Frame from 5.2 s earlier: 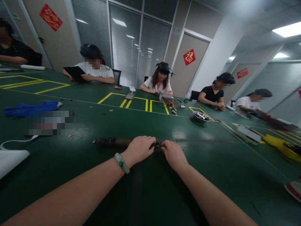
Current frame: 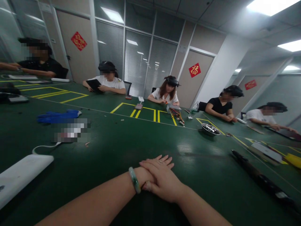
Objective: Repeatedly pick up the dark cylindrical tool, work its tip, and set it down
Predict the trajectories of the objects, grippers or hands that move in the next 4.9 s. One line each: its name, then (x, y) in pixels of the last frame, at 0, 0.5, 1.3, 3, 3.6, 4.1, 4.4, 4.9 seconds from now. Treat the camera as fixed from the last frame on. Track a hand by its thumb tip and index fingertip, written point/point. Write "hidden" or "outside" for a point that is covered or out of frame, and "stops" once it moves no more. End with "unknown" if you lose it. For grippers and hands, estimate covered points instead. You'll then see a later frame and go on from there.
dark cylindrical corded electric screwdriver: (262, 180) (262, 180) (262, 180) (262, 180) (232, 167) (213, 159) (155, 158) (137, 160)
right hand: (143, 190)/(141, 164) (143, 188)/(141, 166) (144, 186)/(141, 166) (249, 169)/(277, 171) unknown

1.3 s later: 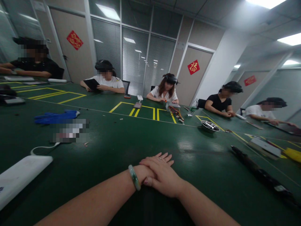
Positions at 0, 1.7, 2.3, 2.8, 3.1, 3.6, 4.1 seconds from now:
dark cylindrical corded electric screwdriver: (260, 175) (260, 175) (231, 163) (212, 155) (154, 156) (136, 158) (135, 158)
right hand: (143, 184)/(141, 164) (249, 165)/(276, 165) unknown

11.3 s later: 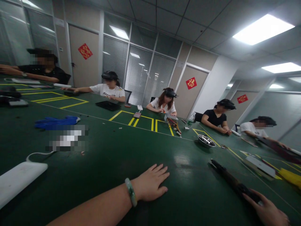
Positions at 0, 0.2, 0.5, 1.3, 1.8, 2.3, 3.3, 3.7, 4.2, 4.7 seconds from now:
dark cylindrical corded electric screwdriver: hidden (227, 179) (179, 165) (127, 166) (127, 166) (131, 165) stops
left hand: (168, 190)/(172, 174) (168, 190)/(173, 174) (168, 191)/(173, 169) (154, 174)/(157, 165) (157, 170)/(158, 167) (160, 172)/(160, 170) (160, 172)/(160, 170) (160, 172)/(159, 170) (160, 171)/(160, 170) (159, 170)/(161, 168)

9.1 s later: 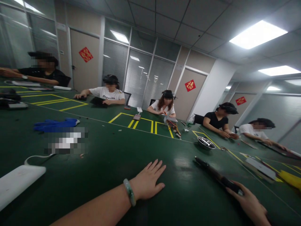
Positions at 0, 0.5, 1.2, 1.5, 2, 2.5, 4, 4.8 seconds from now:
dark cylindrical corded electric screwdriver: (218, 176) (138, 165) (132, 166) stops
left hand: (166, 186)/(168, 166) (169, 178)/(171, 158) (161, 174)/(163, 168) (159, 174)/(160, 171) (160, 173)/(161, 172) (161, 173)/(161, 171) stops
right hand: (230, 187)/(231, 182) (155, 167)/(152, 159) (179, 171)/(179, 172) (176, 169)/(175, 171) (171, 167)/(167, 163) (167, 172)/(165, 171) (165, 171)/(163, 170) (165, 171)/(162, 170)

